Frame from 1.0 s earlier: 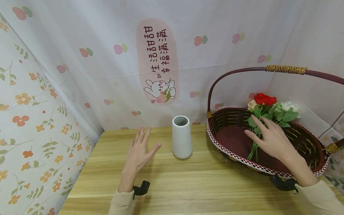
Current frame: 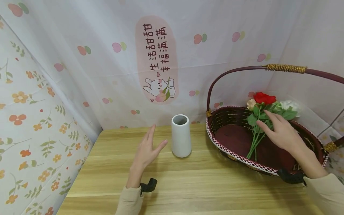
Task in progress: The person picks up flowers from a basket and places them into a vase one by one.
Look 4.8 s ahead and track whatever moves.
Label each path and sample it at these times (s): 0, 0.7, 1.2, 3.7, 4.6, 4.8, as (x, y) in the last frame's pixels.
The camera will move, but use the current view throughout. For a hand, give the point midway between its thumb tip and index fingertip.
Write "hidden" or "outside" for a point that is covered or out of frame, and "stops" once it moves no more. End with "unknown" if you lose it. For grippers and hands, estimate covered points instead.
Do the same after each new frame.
left hand: (162, 133) (167, 133) (170, 133) (182, 133) stops
right hand: (264, 116) (273, 113) (281, 113) (276, 126) (277, 121) (279, 120)

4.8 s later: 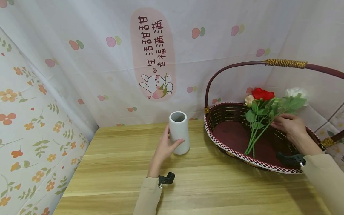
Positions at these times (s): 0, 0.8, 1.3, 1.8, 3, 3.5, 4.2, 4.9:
white rose: (282, 110) (288, 103) (286, 99) (279, 97) (255, 101) (241, 103) (232, 97) (220, 85)
right hand: (277, 116) (283, 108) (279, 105) (273, 105) (249, 110) (236, 114) (228, 108) (219, 96)

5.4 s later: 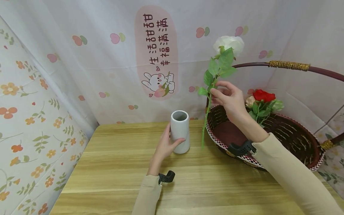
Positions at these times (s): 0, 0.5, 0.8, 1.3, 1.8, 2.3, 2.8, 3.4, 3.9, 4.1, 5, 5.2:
white rose: (217, 76) (202, 67) (194, 60) (183, 54) (172, 52) (162, 68) (166, 74) (167, 85) (168, 89) (168, 92) (170, 96) (170, 97)
right hand: (215, 87) (202, 79) (195, 71) (184, 64) (174, 65) (168, 78) (170, 86) (172, 94) (173, 101) (173, 103) (173, 107) (174, 108)

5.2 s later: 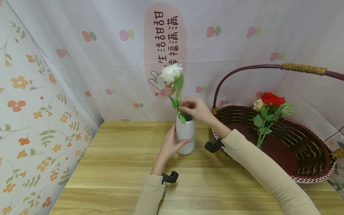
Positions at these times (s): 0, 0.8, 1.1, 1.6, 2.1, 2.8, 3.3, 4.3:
right hand: (181, 108) (184, 109) (187, 108) (193, 108) (203, 111) (222, 108) (246, 103) (281, 101)

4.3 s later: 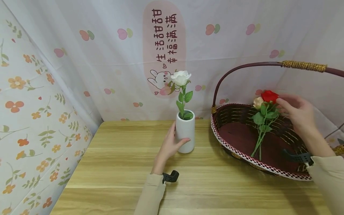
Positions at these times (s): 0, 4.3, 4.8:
pale green rose: (279, 111) hidden (284, 101)

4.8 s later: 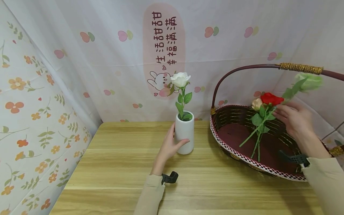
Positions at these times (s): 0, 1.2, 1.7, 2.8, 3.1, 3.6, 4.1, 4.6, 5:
pale green rose: (282, 103) (260, 101) (250, 103) (229, 94) (231, 83) (235, 70) (234, 66) (225, 69) (218, 75)
right hand: (282, 104) (260, 105) (248, 108) (229, 100) (230, 89) (230, 77) (228, 72) (220, 76) (215, 81)

